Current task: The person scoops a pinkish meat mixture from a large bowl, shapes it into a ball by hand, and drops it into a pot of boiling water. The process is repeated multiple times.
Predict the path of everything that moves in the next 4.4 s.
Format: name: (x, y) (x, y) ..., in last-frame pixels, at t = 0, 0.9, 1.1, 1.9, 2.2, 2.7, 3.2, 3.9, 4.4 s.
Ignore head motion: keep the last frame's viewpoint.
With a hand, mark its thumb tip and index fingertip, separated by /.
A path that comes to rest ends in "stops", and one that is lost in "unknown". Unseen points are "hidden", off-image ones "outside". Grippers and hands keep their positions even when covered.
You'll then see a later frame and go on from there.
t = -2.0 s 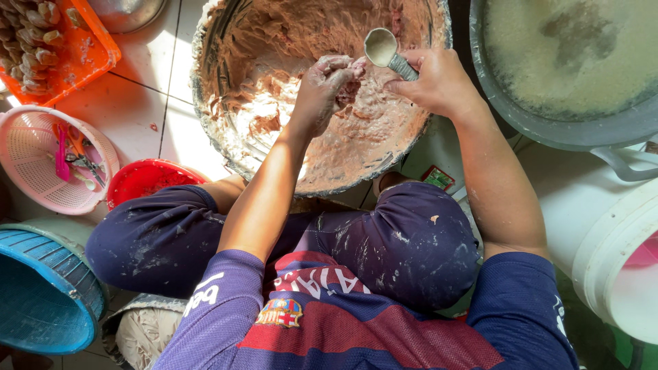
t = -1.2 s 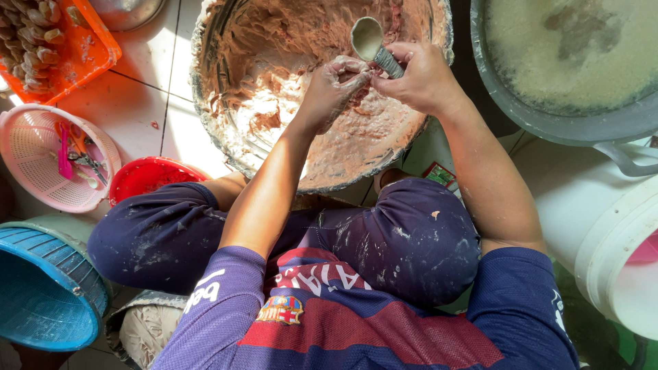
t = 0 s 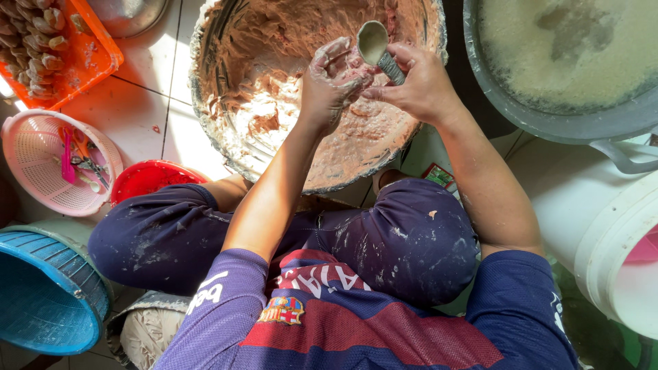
metal scoop spoon with wrapped handle: (377, 49) (376, 62) (382, 60) (381, 81) (380, 85) (547, 32) (541, 52) (418, 100) (409, 122)
handful of pink minced meat: (358, 70) (358, 86) (357, 84) hidden hidden hidden hidden hidden hidden
left hand: (364, 76)/(349, 42) (342, 86)/(346, 34) (342, 84)/(340, 38) (306, 86)/(307, 60) (329, 110)/(295, 93) (355, 129)/(335, 124) (377, 105)/(363, 104) (400, 112)/(389, 91) (389, 127)/(376, 109)
right hand: (367, 94)/(371, 61) (370, 95)/(376, 84) (380, 93)/(384, 86) (385, 110)/(388, 86) (390, 102)/(393, 80) (537, 56)/(548, 51) (549, 80)/(560, 62) (431, 114)/(431, 98) (416, 125)/(406, 113)

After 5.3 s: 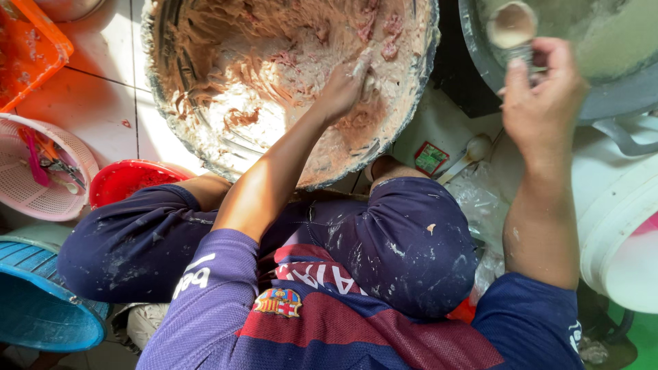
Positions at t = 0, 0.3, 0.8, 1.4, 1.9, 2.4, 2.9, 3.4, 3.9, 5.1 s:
metal scoop spoon with wrapped handle: (515, 34) (410, 85) (401, 101) (550, 35) (530, 29) (407, 98) (501, 35) (543, 15) (424, 76) (554, 34)
raw meatball: hidden hidden hidden hidden hidden (383, 87) (489, 16) hidden hidden hidden
left hand: (375, 70)/(373, 82) (393, 90)/(384, 70) (375, 105)/(360, 86) (375, 97)/(367, 87) (385, 66)/(380, 80) (392, 93)/(381, 78) (362, 101)/(347, 97) (347, 81)/(337, 75) (375, 75)/(378, 71) (363, 88)/(346, 97)
right hand: (514, 66)/(520, 47) (424, 104)/(423, 80) (405, 107)/(399, 94) (546, 55)/(554, 17) (529, 67)/(536, 39) (413, 111)/(413, 83) (498, 62)/(496, 40) (536, 58)/(561, 19) (437, 97)/(437, 78) (550, 54)/(554, 24)

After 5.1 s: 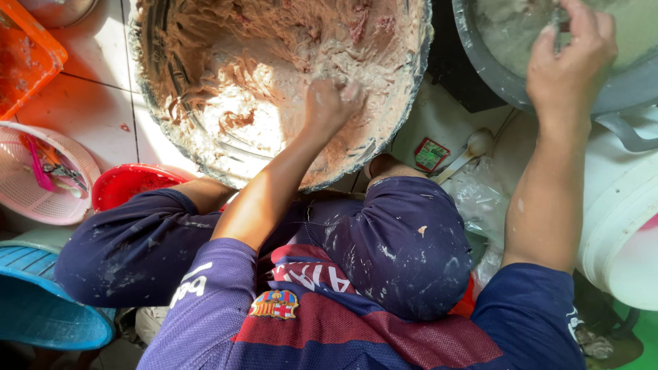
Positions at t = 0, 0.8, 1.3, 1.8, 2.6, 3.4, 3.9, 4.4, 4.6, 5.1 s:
metal scoop spoon with wrapped handle: (558, 21) (450, 63) (410, 104) (545, 25) (542, 35) (419, 90) (578, 12) (566, 31) (560, 35) (424, 70)
raw meatball: hidden (363, 76) (389, 86) (524, 11) hidden hidden hidden hidden hidden hidden
left hand: (362, 82)/(345, 91) (388, 87)/(377, 73) (395, 94)/(389, 75) (364, 94)/(350, 90) (379, 72)/(368, 70) (375, 86)/(359, 77) (366, 73)/(353, 70) (387, 67)/(374, 60) (388, 66)/(380, 56) (399, 80)/(384, 55)
right hand: (555, 42)/(558, 10) (466, 83)/(467, 65) (414, 110)/(405, 89) (540, 44)/(545, 11) (537, 68)/(549, 46) (427, 94)/(413, 84) (561, 48)/(593, 0) (552, 74)/(575, 38) (552, 73)/(578, 46) (442, 90)/(439, 65)

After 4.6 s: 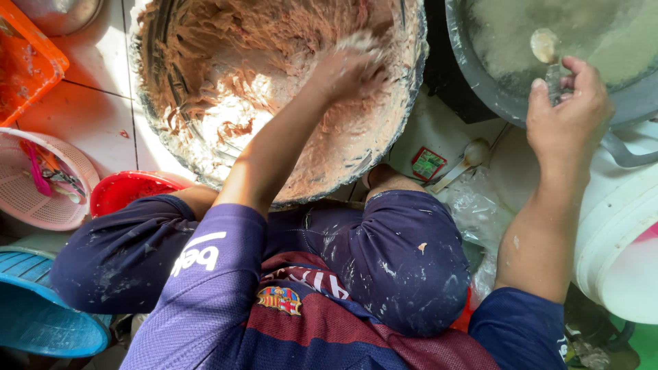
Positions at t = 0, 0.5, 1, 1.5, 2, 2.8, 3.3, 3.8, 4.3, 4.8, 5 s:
metal scoop spoon with wrapped handle: (548, 56) (417, 89) (405, 115) (550, 26) (535, 32) (400, 101) (555, 7) outside outside (33, 257) (168, 145)
raw meatball: hidden (372, 84) (390, 95) hidden hidden hidden hidden hidden hidden hidden hidden
raw meatball: hidden hidden hidden hidden hidden (383, 81) outside hidden hidden hidden hidden
left hand: (382, 81)/(374, 70) (392, 96)/(377, 73) (384, 106)/(372, 87) (375, 42)/(361, 43) (377, 75)/(368, 79) (387, 98)/(368, 74) (358, 118)/(341, 66) (126, 99)/(34, 52) (163, 244)/(139, 247) (206, 253)/(204, 255) (206, 236)/(197, 236)
right hand: (541, 91)/(565, 67) (434, 108)/(431, 84) (416, 116)/(399, 102) (537, 65)/(559, 29) (524, 60)/(542, 32) (402, 110)/(390, 94) (543, 33)/outside (491, 26)/outside outside (60, 266)/(32, 252) (180, 157)/(168, 137)

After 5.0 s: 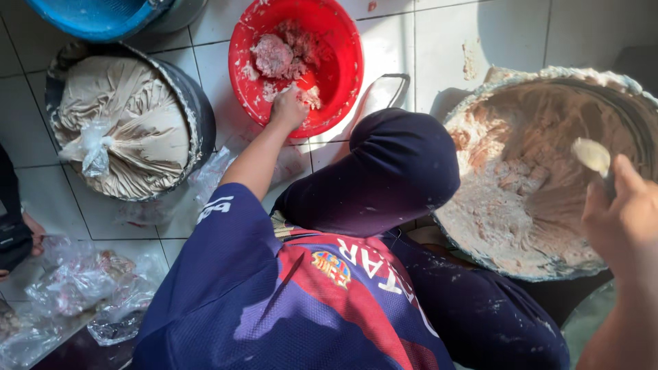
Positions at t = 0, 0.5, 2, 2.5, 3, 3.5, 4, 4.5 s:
metal scoop spoon with wrapped handle: (596, 162) (588, 188) (637, 256) (592, 247) (614, 242) (606, 235) (618, 230) (602, 219)
handful of pink minced meat: hidden hidden (607, 238) (578, 213) (591, 224) (572, 213) (557, 201) (567, 205)
left hand: (305, 103)/(300, 92) (335, 103)/(331, 95) (600, 235)/(607, 228) (588, 212)/(586, 205) (585, 217)/(588, 207) (577, 212)/(577, 205) (567, 205)/(569, 196) (553, 195)/(572, 189)
right hand: (589, 175)/(605, 164) (581, 208)/(603, 190) (600, 254)/(608, 253) (570, 253)/(573, 255) (589, 241)/(591, 240) (576, 244)/(590, 241) (585, 238)/(587, 235) (575, 225)/(583, 222)

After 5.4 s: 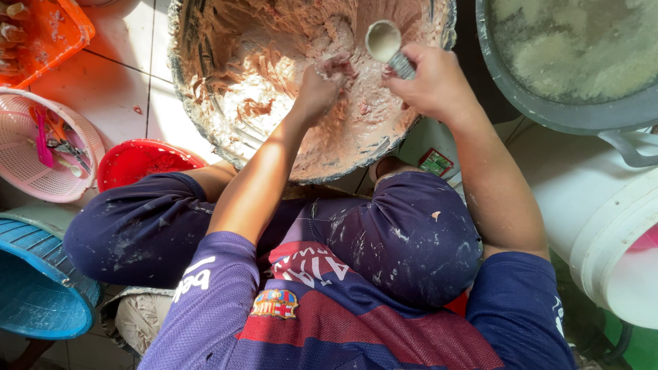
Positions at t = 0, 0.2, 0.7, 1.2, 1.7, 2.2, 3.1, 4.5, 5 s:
metal scoop spoon with wrapped handle: (388, 47) (370, 54) (473, 24) (568, 42) (584, 35) (402, 95) (565, 26) (416, 95) (560, 45)
raw meatball: hidden hidden hidden hidden hidden hidden hidden (397, 80) (531, 31)
left hand: (347, 75)/(350, 62) (329, 83)/(323, 60) (344, 117)/(321, 120) (370, 134)/(364, 127) (366, 92)/(357, 95) (387, 105)/(377, 85) (383, 118)/(377, 99) (399, 93)/(397, 75) (388, 99)/(374, 100)
right hand: (385, 80)/(392, 71) (375, 83)/(385, 65) (469, 37)/(474, 27) (556, 68)/(574, 49) (572, 62)/(587, 44) (410, 114)/(404, 96) (561, 68)/(573, 34) (422, 103)/(419, 83) (557, 66)/(565, 39)

